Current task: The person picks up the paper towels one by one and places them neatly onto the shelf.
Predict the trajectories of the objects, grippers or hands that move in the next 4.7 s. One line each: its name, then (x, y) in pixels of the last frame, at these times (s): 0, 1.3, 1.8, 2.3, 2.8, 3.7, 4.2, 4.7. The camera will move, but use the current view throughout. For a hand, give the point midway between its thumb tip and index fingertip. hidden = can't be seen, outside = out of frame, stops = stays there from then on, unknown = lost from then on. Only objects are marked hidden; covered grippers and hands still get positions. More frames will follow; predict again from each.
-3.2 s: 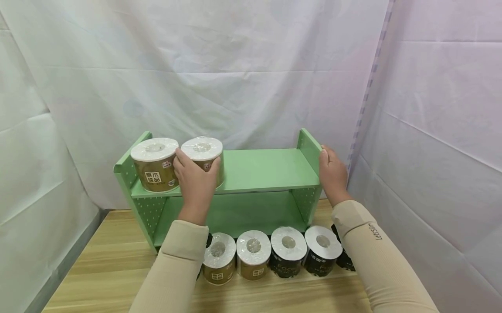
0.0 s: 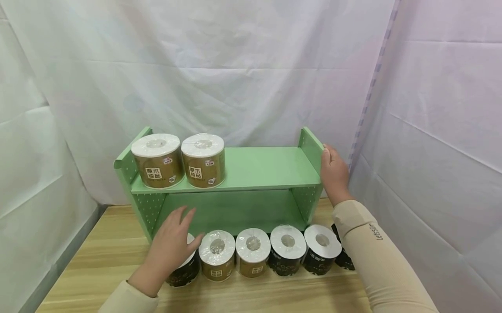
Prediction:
left hand: (196, 224) (184, 242) (184, 245) (184, 246) (187, 248) stops

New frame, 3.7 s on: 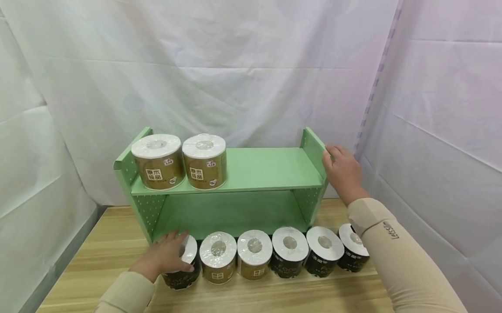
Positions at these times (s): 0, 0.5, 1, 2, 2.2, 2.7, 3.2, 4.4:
black-wrapped paper roll: (180, 263) (181, 263) (181, 263) (181, 263) (181, 262) (180, 263) (171, 255) (178, 248)
left hand: (188, 252) (188, 253) (188, 253) (187, 252) (188, 253) (185, 253) (178, 247) (185, 240)

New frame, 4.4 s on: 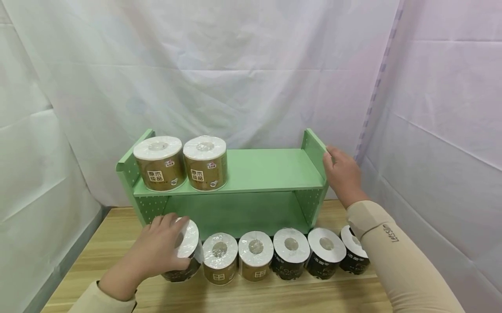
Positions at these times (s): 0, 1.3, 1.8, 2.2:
black-wrapped paper roll: (179, 249) (218, 230) (237, 209) (243, 187)
left hand: (186, 240) (226, 223) (246, 202) (252, 180)

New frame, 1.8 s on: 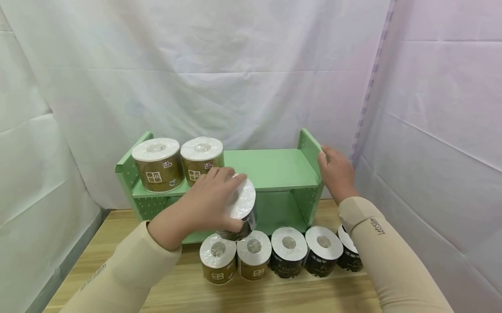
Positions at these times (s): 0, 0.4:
black-wrapped paper roll: (234, 207) (239, 186)
left hand: (242, 200) (247, 179)

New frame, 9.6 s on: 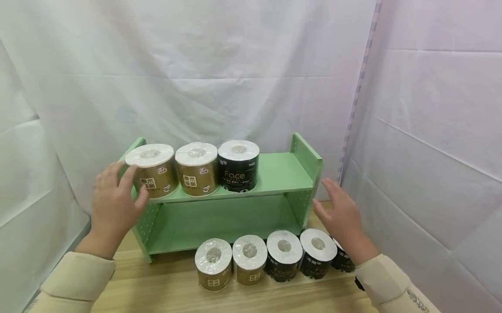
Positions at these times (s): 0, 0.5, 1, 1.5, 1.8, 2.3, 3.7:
left hand: (136, 177) (120, 180) (112, 177) (110, 170) (111, 166) stops
right hand: (320, 191) (310, 201) (298, 207) (290, 211) (286, 212) (278, 214) (238, 233)

